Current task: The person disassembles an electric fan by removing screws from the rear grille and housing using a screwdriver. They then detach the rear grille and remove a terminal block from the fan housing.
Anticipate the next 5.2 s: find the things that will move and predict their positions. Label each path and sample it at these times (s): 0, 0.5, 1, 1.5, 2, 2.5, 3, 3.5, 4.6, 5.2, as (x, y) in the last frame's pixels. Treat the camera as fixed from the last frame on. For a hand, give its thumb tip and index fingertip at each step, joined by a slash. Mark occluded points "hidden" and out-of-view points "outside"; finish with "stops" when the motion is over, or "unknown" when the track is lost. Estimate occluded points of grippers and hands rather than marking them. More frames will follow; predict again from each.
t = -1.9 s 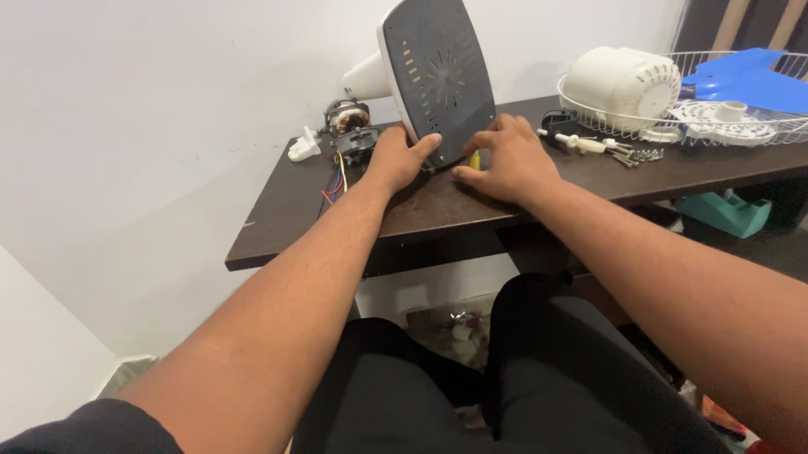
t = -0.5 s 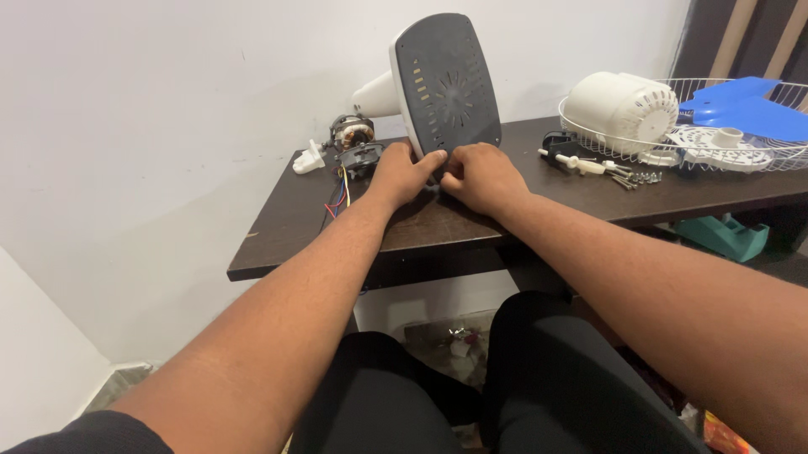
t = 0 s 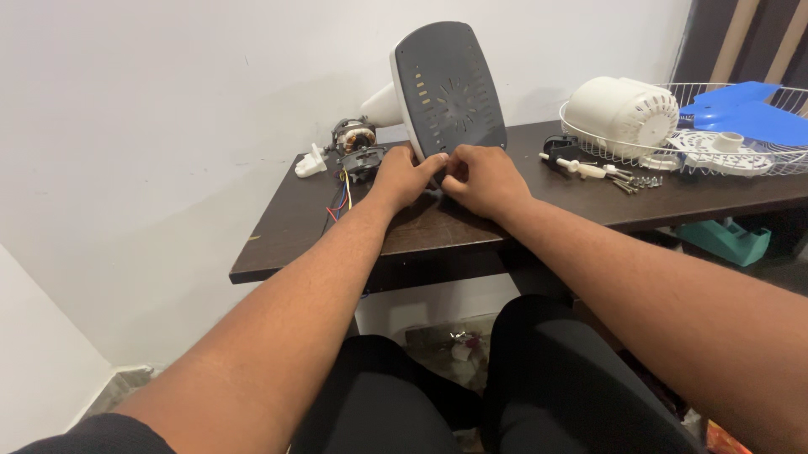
white fan base housing: (396, 101) (397, 108) (395, 119) stops

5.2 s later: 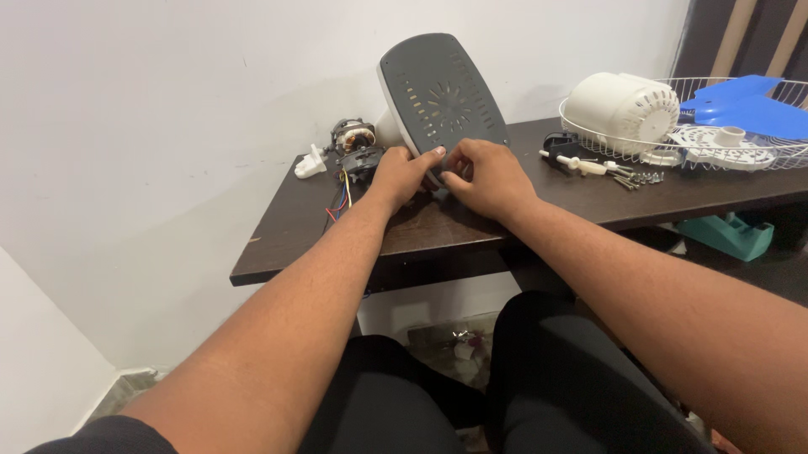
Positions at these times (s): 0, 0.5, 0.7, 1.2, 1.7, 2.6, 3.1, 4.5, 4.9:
white fan base housing: (391, 121) (391, 120) (391, 121) (391, 121) (391, 121) (388, 122) (387, 124) (384, 98) (388, 105)
small silver screw: hidden hidden (444, 170) (446, 171) (527, 175) (664, 180) (660, 181) hidden hidden
left hand: (440, 151)/(434, 169) (441, 150)/(437, 168) (440, 151)/(436, 166) (440, 150)/(437, 168) (440, 151)/(435, 165) (434, 149)/(429, 162) (434, 150)/(430, 165) (409, 128)/(395, 138) (426, 135)/(371, 112)
right hand: (449, 179)/(458, 168) (454, 180)/(454, 171) (449, 176)/(458, 169) (450, 176)/(455, 169) (472, 143)/(465, 140) (668, 187)/(679, 187) (663, 186)/(677, 188) (612, 166)/(593, 178) (469, 205)/(476, 182)

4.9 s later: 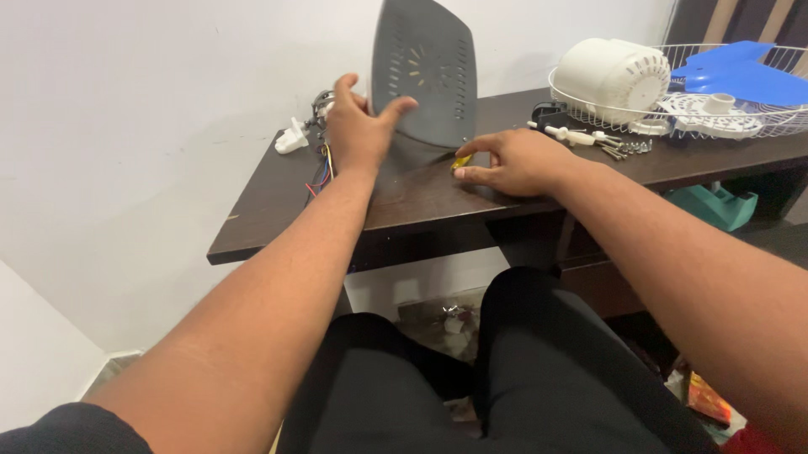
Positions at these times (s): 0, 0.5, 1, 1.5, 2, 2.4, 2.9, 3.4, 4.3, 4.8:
dark grey vented cover plate: (425, 71) (437, 71) (437, 83) stops
white fan base housing: (371, 76) (377, 84) (376, 80) (379, 87) stops
yellow screwdriver: (462, 160) (483, 162) (480, 141) (460, 146) (461, 140) (464, 138) (465, 140) (462, 141) (465, 149) (465, 149)
left hand: (412, 107)/(353, 83) (409, 108)/(365, 91) (406, 106)/(381, 108) (418, 125)/(410, 133) stops
right hand: (458, 178)/(465, 156) (485, 135)/(495, 140) (496, 133)/(502, 144) (460, 141)/(463, 150) (461, 130)/(465, 149) (463, 125)/(466, 148) (463, 125)/(467, 149) (459, 127)/(463, 148) (449, 146)/(463, 148) (448, 152)/(458, 147)

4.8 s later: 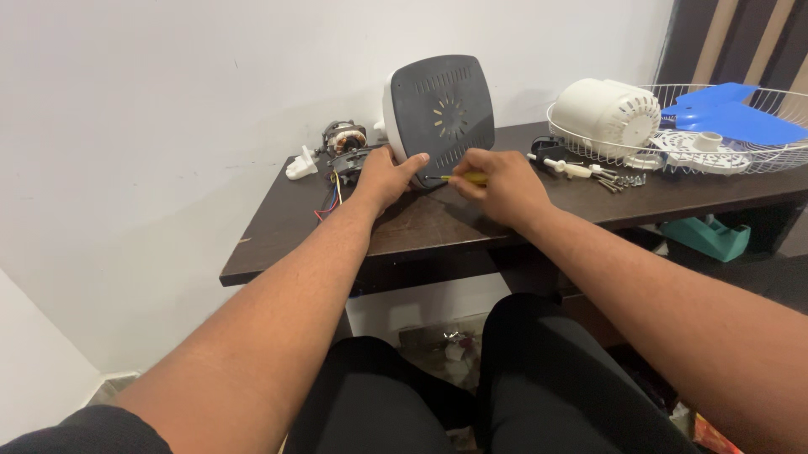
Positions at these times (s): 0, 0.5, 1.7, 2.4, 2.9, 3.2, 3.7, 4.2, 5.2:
yellow screwdriver: (467, 178) (464, 181) (467, 175) (470, 175) (470, 176) (472, 173) (467, 185) (472, 186) (481, 189)
small silver screw: (427, 177) (428, 177) (427, 177) (429, 176) (430, 177) (429, 177) (429, 177) (432, 174) (645, 149)
right hand: (451, 180)/(461, 176) (451, 186)/(454, 176) (457, 178)/(461, 172) (458, 175)/(461, 171) (457, 181)/(458, 170) (461, 169)/(463, 166) (450, 195)/(462, 182) (434, 180)/(445, 179) (651, 150)/(650, 144)

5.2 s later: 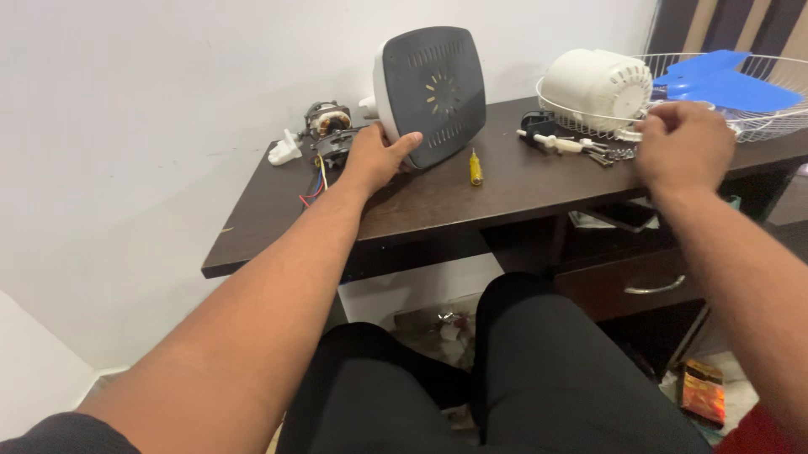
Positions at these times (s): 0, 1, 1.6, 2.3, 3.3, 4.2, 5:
dark grey vented cover plate: (437, 93) (432, 92) (432, 94) (431, 95) (412, 98) (409, 105) (398, 105)
white fan base housing: (380, 96) (375, 96) (376, 99) (375, 99) (343, 86) (332, 88) hidden
small silver screw: (641, 120) (655, 153) hidden hidden hidden hidden hidden
left hand: (416, 137)/(403, 137) (414, 134)/(404, 137) (414, 136)/(403, 137) (414, 136)/(402, 141) (373, 118)/(322, 81) (335, 101)/(322, 72) (274, 70)/(243, 36)
right hand: (648, 120)/(646, 113) (661, 159)/(668, 164) (643, 170)/(653, 163) (638, 166)/(642, 152) (470, 170)/(477, 153) (460, 118)/(486, 99) (460, 112)/(484, 95)

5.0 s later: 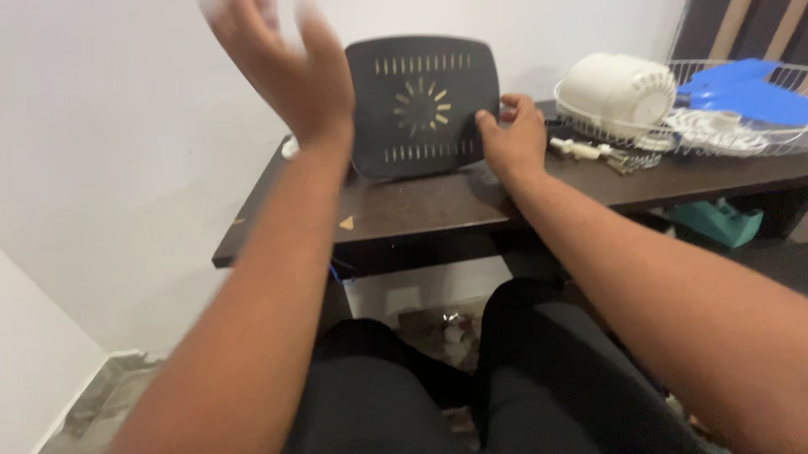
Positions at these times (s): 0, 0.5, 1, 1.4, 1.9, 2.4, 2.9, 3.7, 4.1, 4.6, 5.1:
dark grey vented cover plate: (420, 107) (423, 112) (424, 116) (422, 114) (418, 111) (428, 113) (431, 114) (427, 113) (438, 114) (751, 28) (784, 76)
white fan base housing: hidden hidden hidden hidden hidden hidden hidden (433, 179) (434, 148) (435, 109) (438, 112)
left hand: (304, 71)/(276, 37) (262, 123)/(236, 86) (288, 108)/(257, 69) (344, 54)/(310, 16) (371, 138)/(343, 115) (374, 143)/(353, 128) (373, 142)/(350, 133) (376, 143)/(355, 126) (380, 138)/(347, 109) (381, 119)/(355, 109) (383, 138)/(362, 120)
right hand: (483, 116)/(507, 100) (485, 121)/(507, 106) (485, 121)/(508, 107) (483, 120)/(511, 104) (481, 117)/(502, 97) (491, 126)/(509, 106) (491, 117)/(514, 110) (489, 113)/(514, 114) (502, 102)/(517, 104) outside/(779, 36) (778, 105)/(753, 107)

